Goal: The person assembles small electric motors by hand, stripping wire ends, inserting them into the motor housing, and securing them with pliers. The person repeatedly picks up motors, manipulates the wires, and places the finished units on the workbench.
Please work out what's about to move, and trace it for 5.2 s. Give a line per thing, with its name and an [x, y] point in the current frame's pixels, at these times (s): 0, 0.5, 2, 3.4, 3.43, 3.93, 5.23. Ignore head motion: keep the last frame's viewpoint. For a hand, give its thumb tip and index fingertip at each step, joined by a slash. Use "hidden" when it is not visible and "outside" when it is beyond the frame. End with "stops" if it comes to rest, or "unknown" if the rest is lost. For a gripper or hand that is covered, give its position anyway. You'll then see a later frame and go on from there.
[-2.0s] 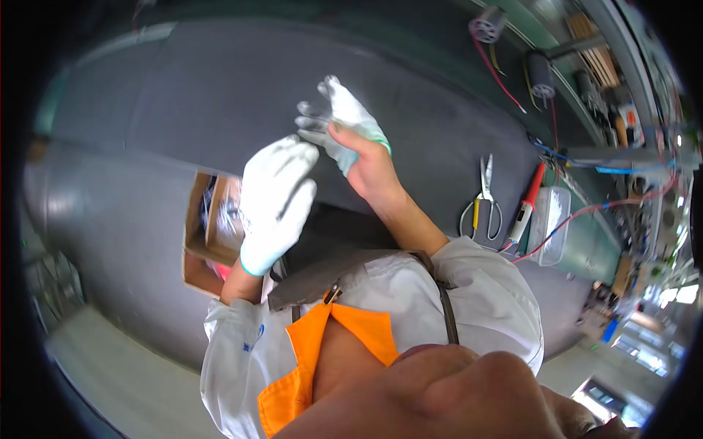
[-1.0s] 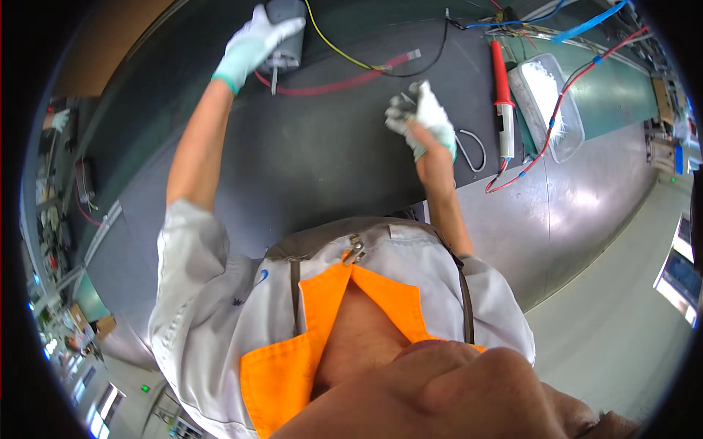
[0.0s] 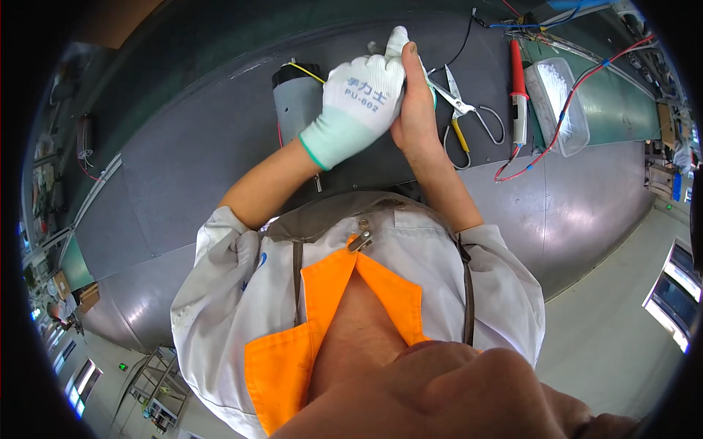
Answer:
left hand: [396, 87]/[393, 65] [372, 57]/[369, 48] [393, 48]/[398, 39] [382, 71]/[409, 30] [380, 65]/[400, 21] [386, 67]/[411, 23] [359, 93]/[375, 52]
right hand: [410, 46]/[384, 41] [394, 62]/[382, 49] [391, 59]/[379, 55] [423, 65]/[417, 57] [424, 66]/[423, 54] [396, 64]/[403, 51] [396, 85]/[392, 52]

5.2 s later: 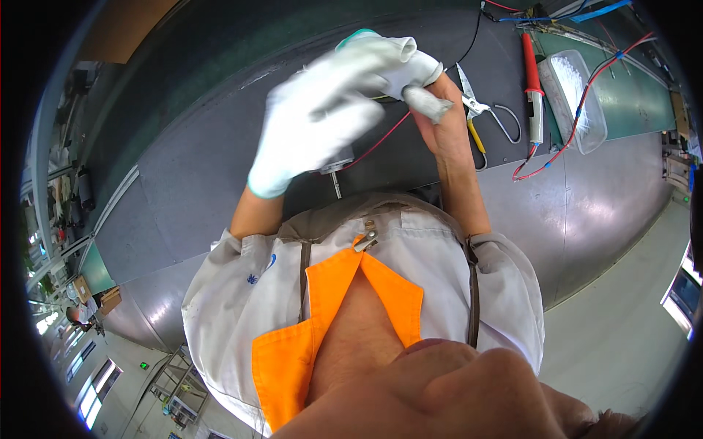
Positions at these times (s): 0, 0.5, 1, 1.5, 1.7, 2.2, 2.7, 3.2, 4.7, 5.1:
left hand: [366, 103]/[379, 58] [335, 54]/[334, 42] [375, 81]/[381, 67] [388, 109]/[397, 60] [402, 104]/[399, 42] [407, 124]/[424, 105] [427, 97]/[457, 66] [447, 162]/[495, 153] [409, 72]/[425, 55] [413, 94]/[408, 86]
right hand: [406, 89]/[399, 55] [444, 87]/[427, 69] [441, 82]/[427, 67] [449, 72]/[434, 60] [434, 73]/[419, 61] [405, 82]/[389, 72] [448, 50]/[425, 30] [440, 19]/[437, 0] [386, 47]/[395, 39] [384, 52]/[388, 46]

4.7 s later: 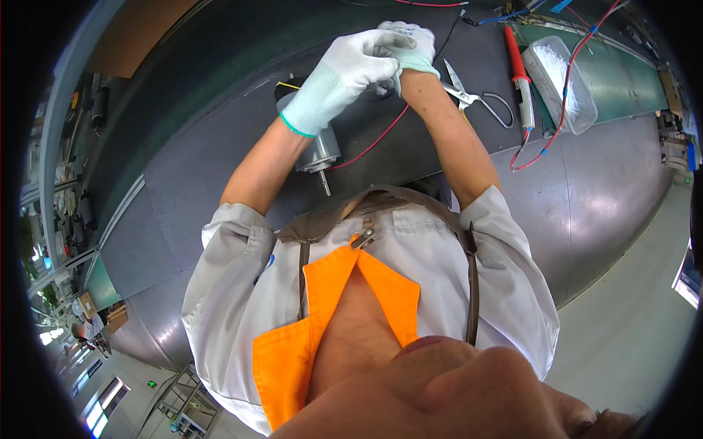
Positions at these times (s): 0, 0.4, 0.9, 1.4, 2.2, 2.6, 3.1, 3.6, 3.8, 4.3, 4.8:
grey cylindrical motor with wires: [315, 140] [315, 140] [315, 140] [311, 125] [316, 121] [322, 129] [328, 149] [332, 146] [329, 151] [323, 155] [323, 156]
white zip tie: hidden hidden hidden hidden hidden hidden hidden hidden hidden [316, 128] [302, 103]
left hand: [397, 65]/[410, 50] [403, 87]/[398, 82] [439, 146]/[457, 132] [287, 104]/[270, 92] [307, 86]/[297, 122] [311, 93]/[306, 99] [303, 117]/[304, 118] [308, 116]/[307, 120] [310, 110]/[298, 138] [305, 105]/[295, 137] [304, 106]/[308, 113]
right hand: [376, 52]/[385, 43] [375, 56]/[379, 50] [365, 40]/[375, 37] [345, 101]/[338, 63] [263, 239]/[253, 229] [434, 83]/[447, 54] [584, 85]/[585, 81] [563, 52]/[561, 49] [609, 60]/[608, 54] [347, 127]/[336, 113] [337, 134]/[318, 130]

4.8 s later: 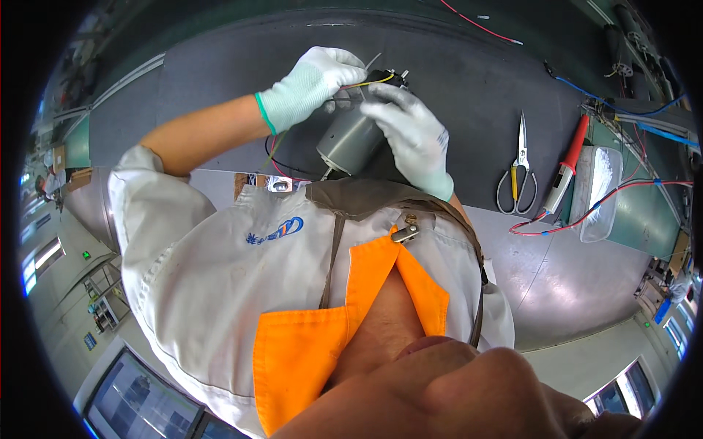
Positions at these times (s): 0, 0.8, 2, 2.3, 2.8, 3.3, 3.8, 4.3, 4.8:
grey cylindrical motor with wires: [356, 130] [370, 140] [377, 146] [367, 155] [373, 148] [377, 140] [377, 140] [377, 140] outside
scissors with a yellow-wrapped handle: [521, 165] [521, 165] [521, 165] [521, 165] [517, 174] [471, 162] [454, 153] [513, 160] [513, 160]
white zip tie: [366, 68] [413, 87] [425, 104] [412, 99] [476, 93] [456, 86] [445, 67] hidden hidden
left hand: [366, 71]/[364, 78] [407, 84]/[413, 83] [398, 114]/[395, 109] [389, 128]/[403, 119] [432, 112]/[438, 106] [478, 85]/[471, 73] [467, 55]/[461, 45] [302, 136]/[296, 97] outside
right hand: [383, 119]/[369, 106] [418, 85]/[408, 65] [459, 86]/[438, 83] [422, 51]/[404, 55] [504, 212]/[524, 190] [448, 184]/[478, 147] [432, 169]/[462, 146] [454, 149]/[449, 154] [465, 28]/[468, 20]

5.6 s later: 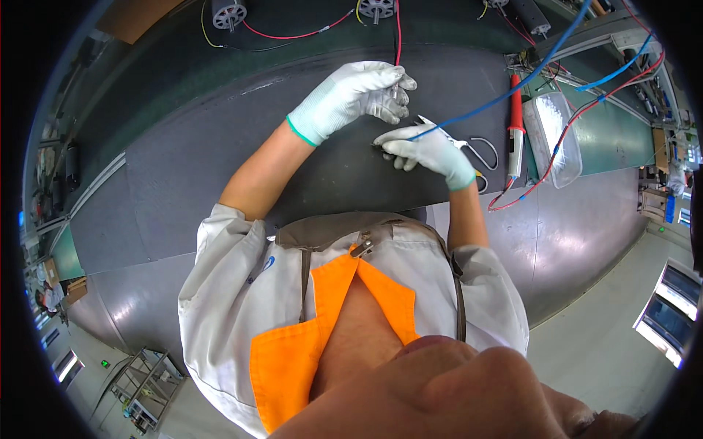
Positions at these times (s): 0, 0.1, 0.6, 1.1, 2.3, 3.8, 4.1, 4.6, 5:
grey cylindrical motor with wires: [227, 11] [227, 11] [227, 11] [227, 11] [227, 11] [227, 11] [227, 11] [205, 33] [202, 41]
blue test lead with clip: [426, 132] [440, 142] [472, 132] [471, 130] [417, 99] [491, 113] [481, 54] stops
red and white test probe: [515, 127] [515, 127] [515, 127] [515, 127] [515, 127] [496, 92] stops
left hand: [396, 66]/[411, 84] [407, 67]/[415, 85] [431, 63]/[428, 79] [430, 63]/[430, 78] [388, 52]/[400, 59] [379, 61]/[380, 74] [219, 31]/[213, 30] outside [235, 23]/[215, 19]
right hand: [394, 141]/[388, 138] [410, 143]/[400, 137] [453, 114]/[451, 93] [451, 110]/[450, 89] [491, 132]/[509, 116] [478, 128]/[468, 95] [420, 144]/[413, 132] [288, 77]/[282, 57] [215, 189]/[204, 172]

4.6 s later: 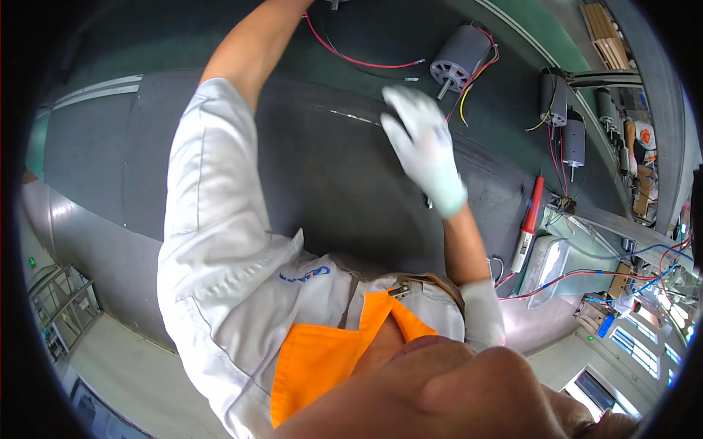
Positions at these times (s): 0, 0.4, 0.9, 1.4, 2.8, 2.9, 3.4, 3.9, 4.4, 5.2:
grey cylindrical motor with wires: [335, 2] [325, 25] [369, 243] [371, 269] [368, 283] [366, 283] [361, 269] [361, 274] [366, 274] [379, 282]
white zip tie: hidden hidden hidden hidden [373, 269] [367, 260] [356, 241] [396, 230] [407, 233] [417, 240]
left hand: outside [356, 5]/outside [343, 269]/[359, 194] [362, 250]/[358, 223] [386, 226]/[355, 235] [386, 228]/[354, 238] [380, 213]/[353, 223] [393, 221]/[385, 212] [398, 227]/[397, 220] [398, 239]/[410, 222]
right hand: [390, 123]/[397, 98] [257, 210]/[244, 174] [545, 300]/[540, 286] [549, 227]/[551, 223] [429, 264]/[424, 244] [424, 260]/[420, 241] [371, 271]/[363, 263] [409, 251]/[408, 232] [421, 241]/[424, 207] [437, 243]/[435, 238]

